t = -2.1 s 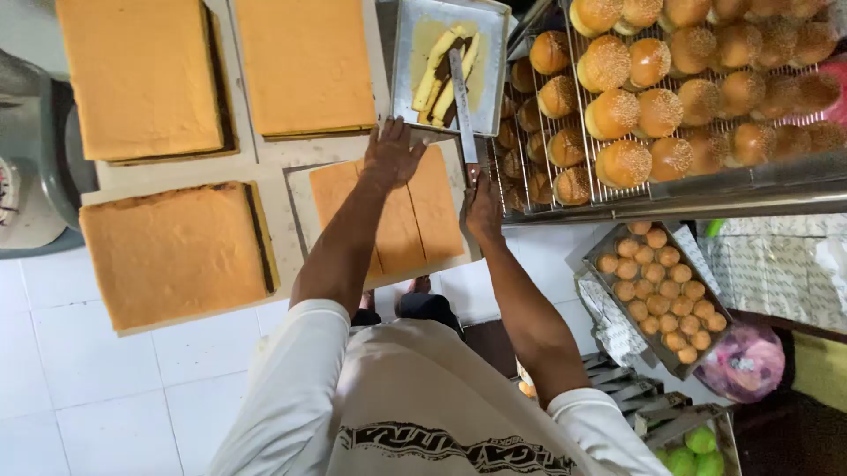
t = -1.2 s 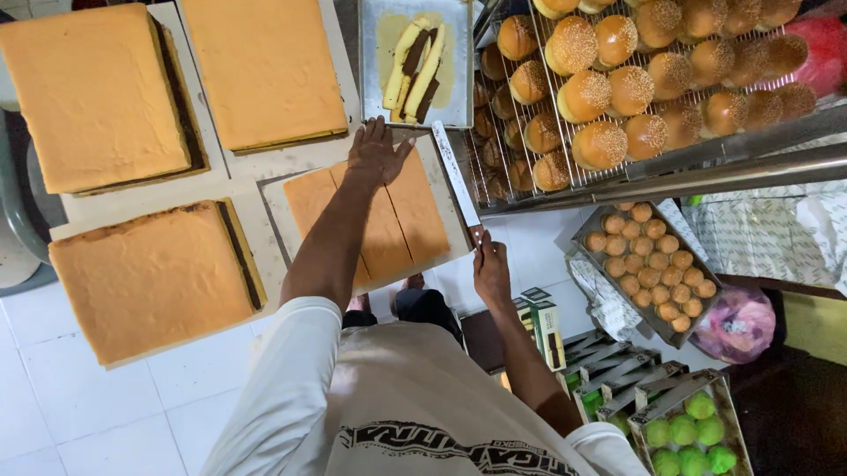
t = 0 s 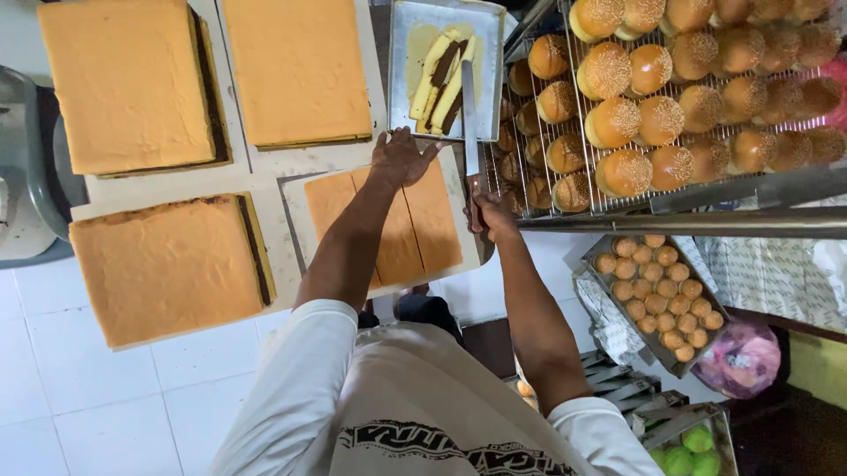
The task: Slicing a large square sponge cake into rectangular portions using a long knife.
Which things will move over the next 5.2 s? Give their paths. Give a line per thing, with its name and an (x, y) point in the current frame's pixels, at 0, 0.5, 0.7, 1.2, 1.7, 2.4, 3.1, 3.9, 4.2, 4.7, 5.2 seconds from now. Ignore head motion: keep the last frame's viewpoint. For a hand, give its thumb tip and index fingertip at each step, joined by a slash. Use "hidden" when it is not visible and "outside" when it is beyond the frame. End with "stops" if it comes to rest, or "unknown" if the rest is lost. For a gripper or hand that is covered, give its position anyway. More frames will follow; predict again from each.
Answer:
long knife with wooden handle: (471, 143) (472, 198) (476, 209) (488, 222) (467, 208) (456, 216) (459, 213) (460, 209) (469, 220) (485, 221) (490, 222)
left hand: (440, 144)/(409, 130) (437, 146)/(409, 128) (437, 146)/(408, 127) (435, 140)/(409, 121) (413, 189)/(408, 164) (208, 337)/(196, 331) (277, 324)/(275, 310) (316, 288)/(308, 259) stops
right hand: (474, 191)/(469, 194) (481, 244)/(475, 247) (485, 257)/(481, 253) (500, 278)/(496, 270) (473, 264)/(489, 254) (481, 258)/(500, 240) (465, 270)/(477, 249) (468, 259)/(483, 239) (476, 275)/(485, 268) (468, 261)/(482, 262) (472, 259)/(479, 257)

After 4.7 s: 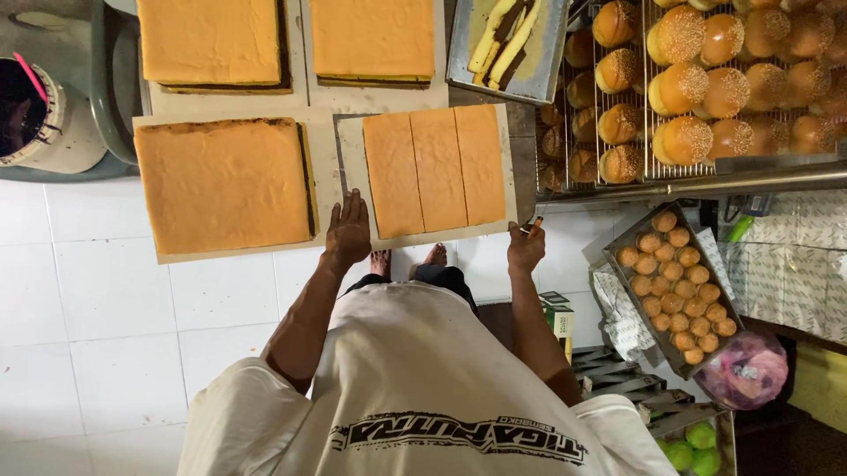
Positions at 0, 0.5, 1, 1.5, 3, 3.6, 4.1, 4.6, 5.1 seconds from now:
long knife with wooden handle: (536, 185) (542, 187) (560, 200) (571, 194) (545, 149) (551, 142) (549, 139) (542, 139) (543, 135)
sponge cake cut into three strips on paper: (434, 171) (434, 171) (451, 170) (469, 177) (472, 180) stops
left hand: (361, 228)/(359, 199) (363, 228)/(361, 197) (374, 225)/(374, 195) (392, 226)/(394, 195) (394, 183)/(397, 176) (389, 190)/(383, 178) (383, 188)/(375, 177) (389, 195)/(390, 180) (393, 182)/(385, 183)
right hand: (513, 222)/(525, 227) (517, 221)/(523, 221) (530, 227)/(533, 229) (542, 233)/(546, 235) (544, 199)/(551, 197) (544, 195)/(549, 193) (543, 193)/(544, 192) (540, 198)/(544, 192) (539, 191)/(542, 189)

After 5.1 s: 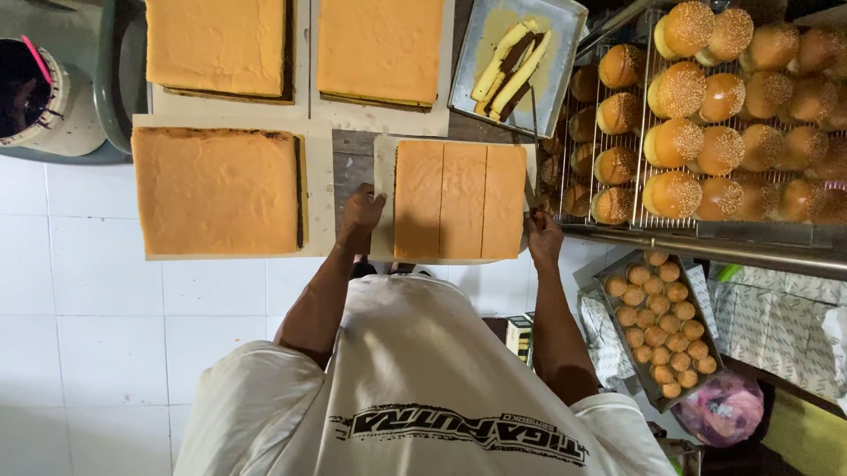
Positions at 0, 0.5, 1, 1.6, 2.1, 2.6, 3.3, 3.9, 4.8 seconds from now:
long knife with wooden handle: (536, 159) (532, 155) (480, 148) (520, 189) (514, 159) (249, 140) (162, 170) (261, 204) (261, 204)
sponge cake cut into three strips on paper: (459, 201) (455, 198) (407, 195) (412, 197) (410, 195) (414, 199) (411, 194) (402, 193) (409, 199)
square metal tray with cake trimmings: (516, 65) (516, 65) (516, 65) (516, 65) (516, 65) (516, 65) (516, 65) (511, 50) (519, 36)
left hand: (380, 192)/(373, 192) (375, 193)/(371, 193) (337, 197)/(329, 199) (340, 204)/(339, 202) (339, 202)/(344, 208) (333, 209)/(339, 215) (334, 214)/(329, 198) (327, 208)/(336, 213) (333, 219)/(339, 224)
right hand: (527, 215)/(531, 213) (525, 216)/(529, 210) (483, 208)/(487, 201) (523, 249)/(533, 249) (514, 229)/(527, 221) (342, 200)/(344, 175) (261, 203)/(258, 175) (523, 114)/(526, 123) (543, 116)/(537, 116)

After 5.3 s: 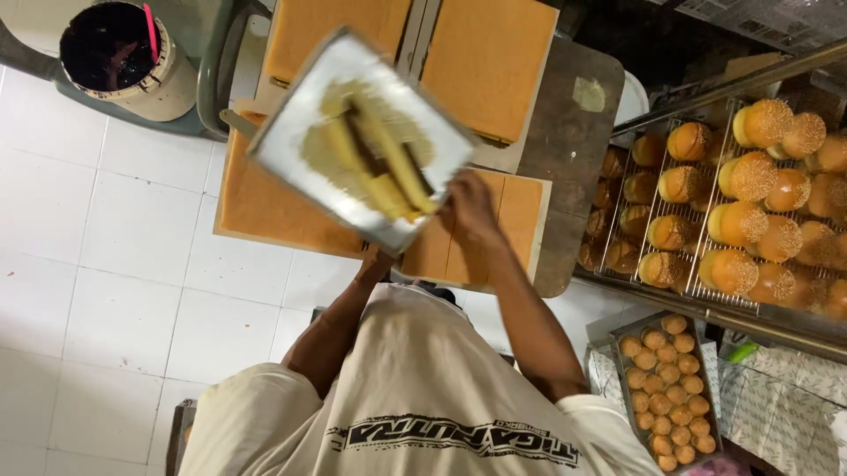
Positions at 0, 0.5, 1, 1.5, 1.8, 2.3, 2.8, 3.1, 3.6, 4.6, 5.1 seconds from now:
sponge cake cut into three strips on paper: (476, 230) (474, 222) (473, 222) (472, 219) (473, 224) (469, 228) (508, 227) (515, 233) (516, 232) (515, 238) (510, 235)
square metal tray with cake trimmings: (363, 141) (290, 165) (288, 173) stops
left hand: (398, 227)/(400, 222) (402, 230)/(401, 230) (401, 223)/(401, 224) (404, 220)/(402, 224) (404, 222)/(400, 228) (397, 234)/(395, 241) (443, 275)/(446, 277) (457, 282)/(465, 288) (469, 298)/(471, 309) (461, 299)/(462, 297) (447, 285)/(444, 285)
right hand: (451, 184)/(447, 182) (363, 179)/(376, 183) (461, 173)/(462, 165) (547, 232)/(560, 234) (546, 222)/(551, 220) (542, 238)/(546, 240) (578, 196)/(585, 192) (582, 204)/(587, 197) (588, 219)/(590, 218) (587, 261)/(589, 264) (587, 258)/(590, 258)

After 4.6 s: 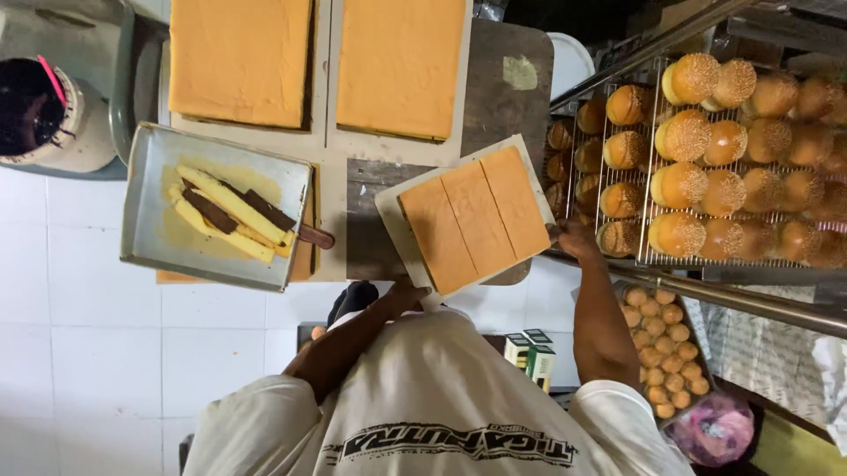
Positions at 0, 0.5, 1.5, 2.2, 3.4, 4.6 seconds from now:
sponge cake cut into three strips on paper: (475, 219) (470, 218) (481, 221) (499, 188) (508, 99) (508, 89)
left hand: (431, 290)/(433, 288) (418, 278)/(415, 279) (430, 266)/(426, 261) (449, 240)/(452, 237) (483, 178)/(489, 186) (369, 164)/(369, 165)
right hand: (549, 229)/(553, 231) (548, 227)/(552, 226) (540, 171)/(540, 170) (540, 122)/(535, 123) (511, 12)/(514, 6) (510, 206)/(509, 201)

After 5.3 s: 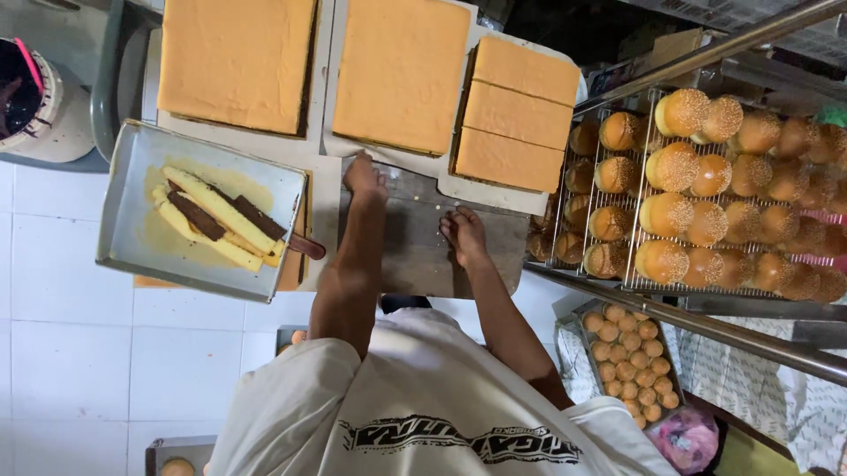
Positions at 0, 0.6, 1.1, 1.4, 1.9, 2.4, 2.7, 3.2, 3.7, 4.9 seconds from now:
left hand: (366, 153)/(363, 157) (381, 162)/(378, 166) (379, 163)/(375, 166) (363, 157)/(351, 151) (375, 162)/(354, 151) (380, 161)/(357, 155) (380, 160)/(361, 153) (379, 161)/(359, 154) (380, 163)/(361, 154) (395, 168)/(389, 168)
right hand: (455, 213)/(455, 206) (463, 193)/(456, 194) (466, 191)/(459, 189) (442, 190)/(433, 190) (455, 186)/(449, 187) (457, 183)/(450, 186) (460, 185)/(453, 188) (458, 186)/(453, 187) (457, 187)/(453, 191) (469, 188)/(466, 189)

